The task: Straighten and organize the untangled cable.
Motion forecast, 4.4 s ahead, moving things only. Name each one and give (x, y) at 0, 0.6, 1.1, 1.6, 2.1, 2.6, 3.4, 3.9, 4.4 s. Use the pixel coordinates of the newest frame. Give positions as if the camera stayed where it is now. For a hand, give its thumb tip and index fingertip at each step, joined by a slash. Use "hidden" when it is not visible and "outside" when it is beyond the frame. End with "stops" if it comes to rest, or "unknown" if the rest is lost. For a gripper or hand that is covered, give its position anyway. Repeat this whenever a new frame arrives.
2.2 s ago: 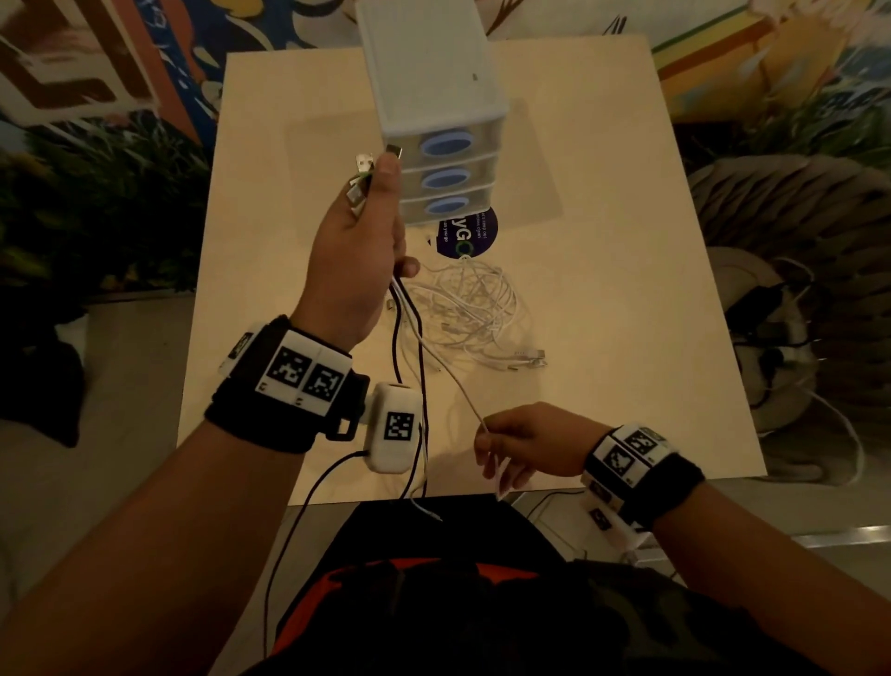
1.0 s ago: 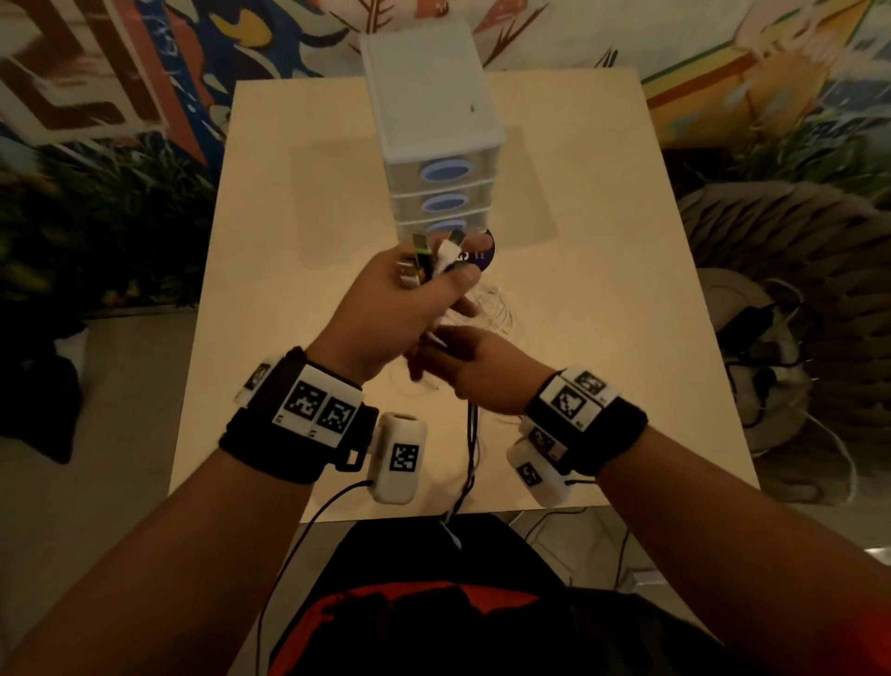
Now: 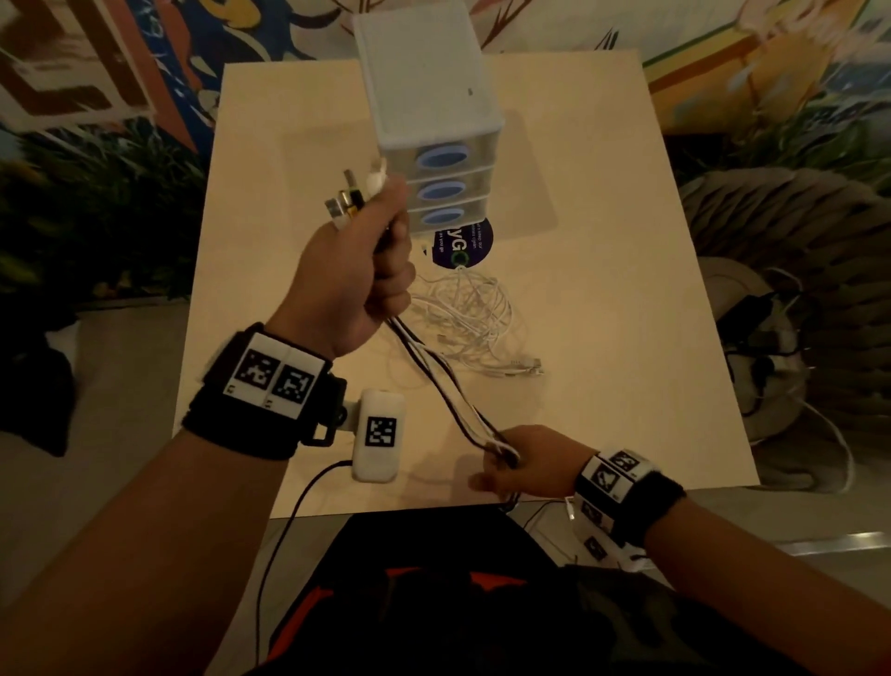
bundle of black and white USB cables: (437, 374) (460, 398) (473, 389) (480, 414) (437, 370) (418, 390) (381, 419) (380, 400) (406, 372)
tangle of white cables: (468, 315) (468, 315) (468, 315) (468, 315) (468, 315) (468, 315) (432, 320) (425, 303) (428, 269)
left hand: (403, 188)/(394, 237) (479, 239)/(489, 282) (468, 284)/(478, 297) (433, 206)/(450, 230) (368, 199)/(382, 213) (343, 215)/(357, 229) (344, 280)/(360, 291) (363, 272)/(382, 286) (419, 254)/(417, 244)
right hand: (470, 478)/(498, 481) (508, 224)/(497, 154) (413, 249)/(396, 222) (425, 332)/(428, 368) (503, 447)/(543, 479) (506, 496)/(541, 521) (422, 234)/(437, 240) (424, 257)/(435, 257) (435, 256)/(442, 248)

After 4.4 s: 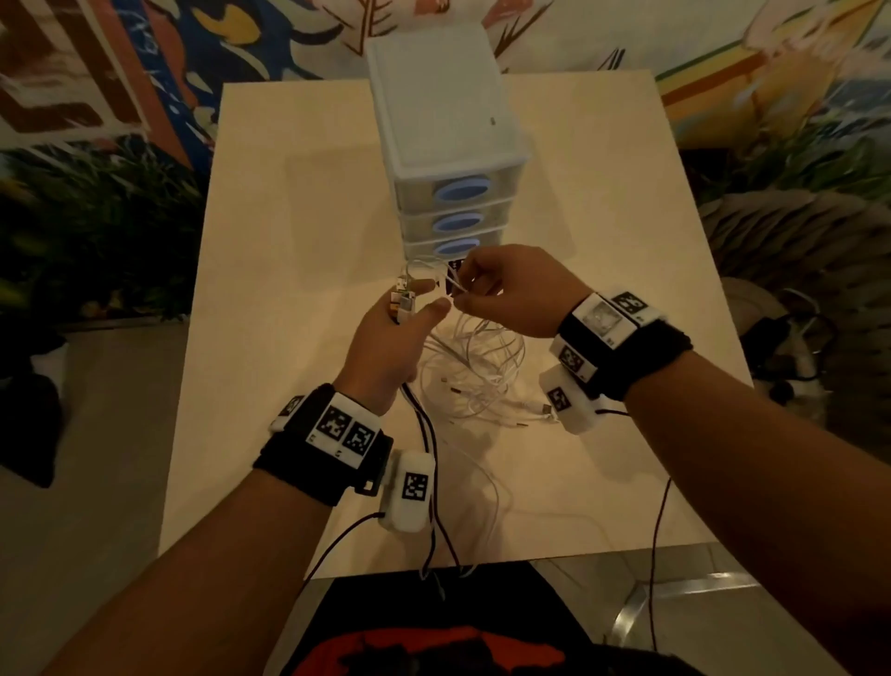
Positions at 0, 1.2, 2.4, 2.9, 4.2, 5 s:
bundle of black and white USB cables: (426, 425) (433, 427) (420, 434) (445, 418) (446, 447) (443, 438)
tangle of white cables: (480, 357) (495, 338) (510, 336) (519, 344) (534, 355) (504, 364)
left hand: (439, 297)/(436, 285) (452, 288)/(454, 293) (433, 293)/(440, 310) (460, 261)/(465, 263) (509, 315)/(505, 312) (473, 296)/(477, 313)
right hand: (457, 300)/(464, 290) (515, 234)/(507, 238) (514, 230)/(491, 246) (472, 285)/(461, 293) (517, 235)/(513, 240) (498, 331)/(492, 301)

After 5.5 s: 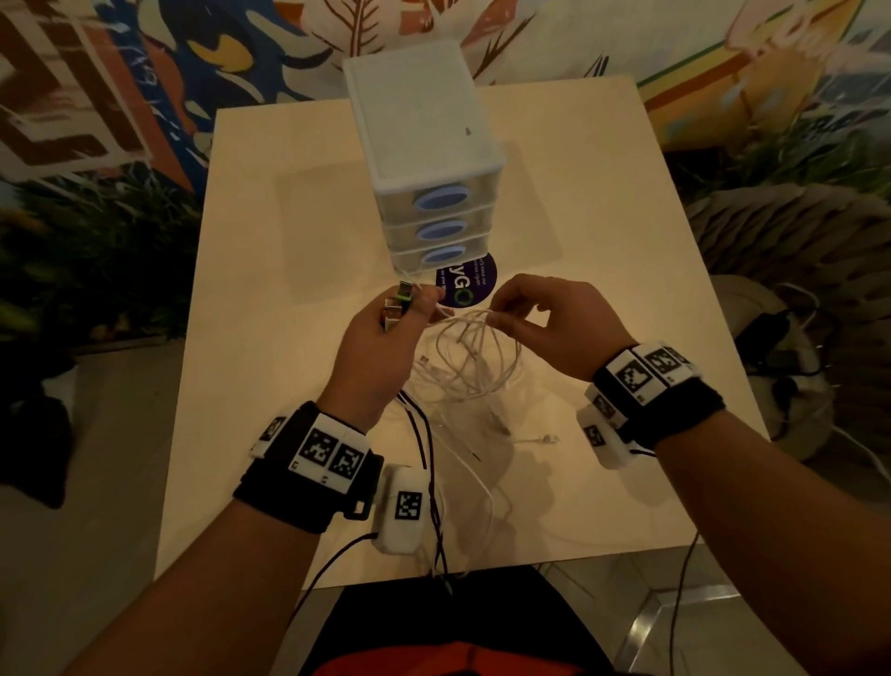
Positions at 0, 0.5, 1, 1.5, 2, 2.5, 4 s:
left hand: (424, 286)/(437, 293) (448, 309)/(454, 291) (453, 301)/(454, 281) (455, 301)/(458, 281) (464, 311)/(458, 311) (448, 303)/(448, 310) (397, 269)/(403, 282)
right hand: (490, 316)/(495, 312) (485, 319)/(492, 313) (506, 327)/(490, 315) (479, 331)/(482, 320) (478, 326)/(482, 323) (484, 330)/(487, 314) (510, 372)/(516, 370)

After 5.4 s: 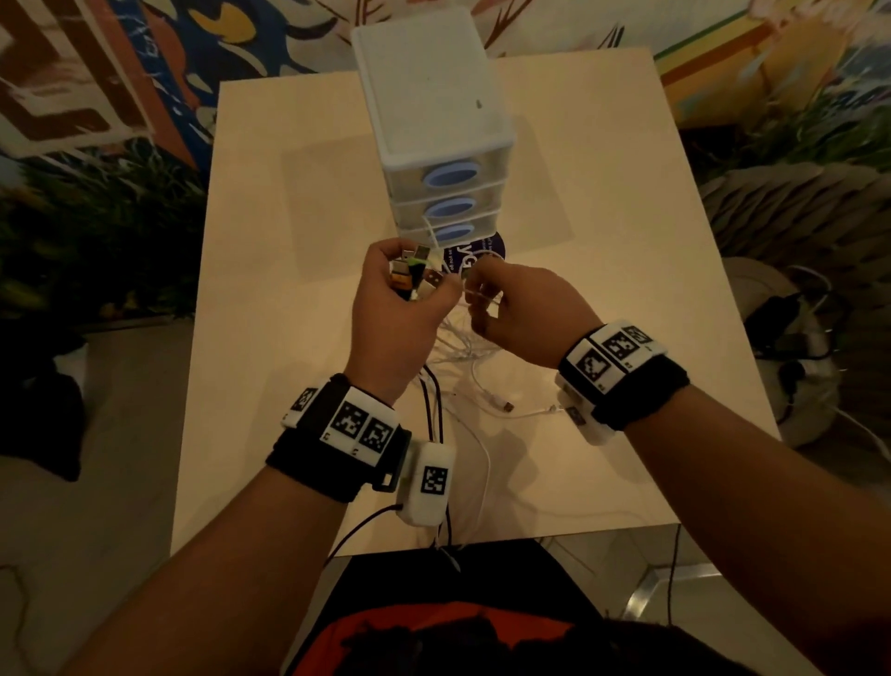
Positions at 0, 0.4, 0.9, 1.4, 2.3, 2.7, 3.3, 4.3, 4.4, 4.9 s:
bundle of black and white USB cables: (434, 414) (423, 408) (422, 402) (430, 419) (420, 429) (406, 422) (443, 421) (420, 410) stops
tangle of white cables: (464, 332) (467, 314) (481, 317) (470, 331) (483, 328) (484, 319) (500, 326) (477, 319) (476, 314) (473, 328)
left hand: (455, 278)/(421, 252) (411, 269)/(385, 246) (419, 251)/(378, 224) (469, 290)/(441, 265) (456, 285)/(454, 290) (415, 279)/(410, 288) (510, 287)/(497, 272) (449, 287)/(453, 286) (438, 283)/(448, 291) (470, 267)/(449, 306)
right hand: (475, 312)/(471, 293) (502, 288)/(507, 297) (523, 314)/(516, 304) (485, 273)/(479, 280) (540, 256)/(537, 268) (597, 259)/(590, 249) (521, 231)/(519, 212) (508, 247)/(508, 268) (521, 235)/(519, 256) (482, 273)/(488, 286)

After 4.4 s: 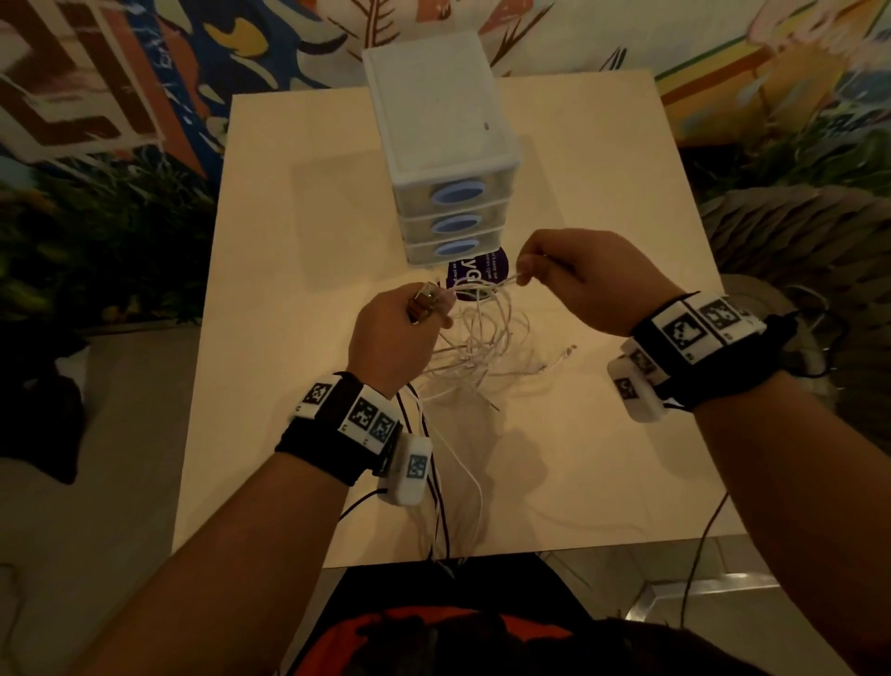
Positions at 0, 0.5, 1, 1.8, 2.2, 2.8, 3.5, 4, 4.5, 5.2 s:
bundle of black and white USB cables: (418, 421) (424, 420) (401, 422) (436, 430) (411, 420) (429, 422) (390, 406) (438, 431) (440, 426) (430, 413)
tangle of white cables: (480, 329) (477, 343) (464, 326) (509, 330) (482, 316) (469, 342) (479, 312) (504, 319) (497, 327) (476, 338)
left hand: (444, 298)/(453, 306) (476, 284)/(454, 321) (413, 271)/(397, 315) (504, 317)/(490, 262) (447, 283)/(427, 316) (484, 285)/(450, 312) (400, 270)/(405, 314) (506, 310)/(481, 282) (498, 295)/(477, 316) (481, 295)/(461, 329)
right hand: (526, 254)/(523, 274) (487, 291)/(493, 302) (542, 307)/(531, 307) (514, 260)/(512, 266) (592, 229)/(598, 247) (473, 317)/(493, 344) (581, 270)/(557, 292) (508, 253)/(505, 265) (503, 281)/(497, 292) (506, 302)/(487, 325)

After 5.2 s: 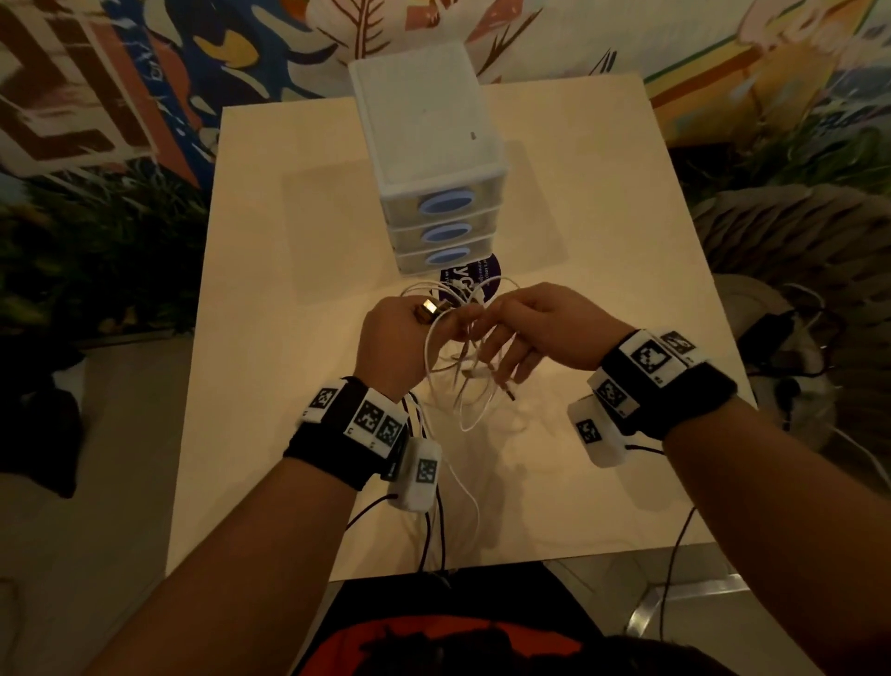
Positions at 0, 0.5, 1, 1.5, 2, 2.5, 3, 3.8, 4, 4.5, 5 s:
bundle of black and white USB cables: (422, 425) (418, 429) (417, 434) (420, 428) (416, 426) (417, 435) (427, 432) (441, 431) (434, 429) (416, 422) (405, 407)
tangle of white cables: (466, 348) (471, 345) (479, 326) (498, 334) (489, 333) (492, 347) (494, 337) (501, 344) (503, 332) (493, 327) (504, 337)
left hand: (471, 305)/(452, 340) (465, 304)/(472, 313) (439, 290)/(452, 309) (421, 278)/(444, 294) (417, 273)/(443, 287) (475, 319)/(475, 300) (429, 266)/(472, 306) (481, 291)/(489, 296) (463, 276)/(470, 281) (405, 258)/(399, 243) (373, 245)/(381, 236)
right hand: (496, 312)/(477, 335) (470, 315)/(472, 318) (512, 283)/(515, 296) (544, 290)/(541, 305) (512, 306)/(530, 311) (503, 248)/(503, 255) (533, 235)/(537, 241) (504, 376)/(502, 341) (481, 420)/(482, 416) (574, 290)/(562, 315) (612, 315)/(624, 336)

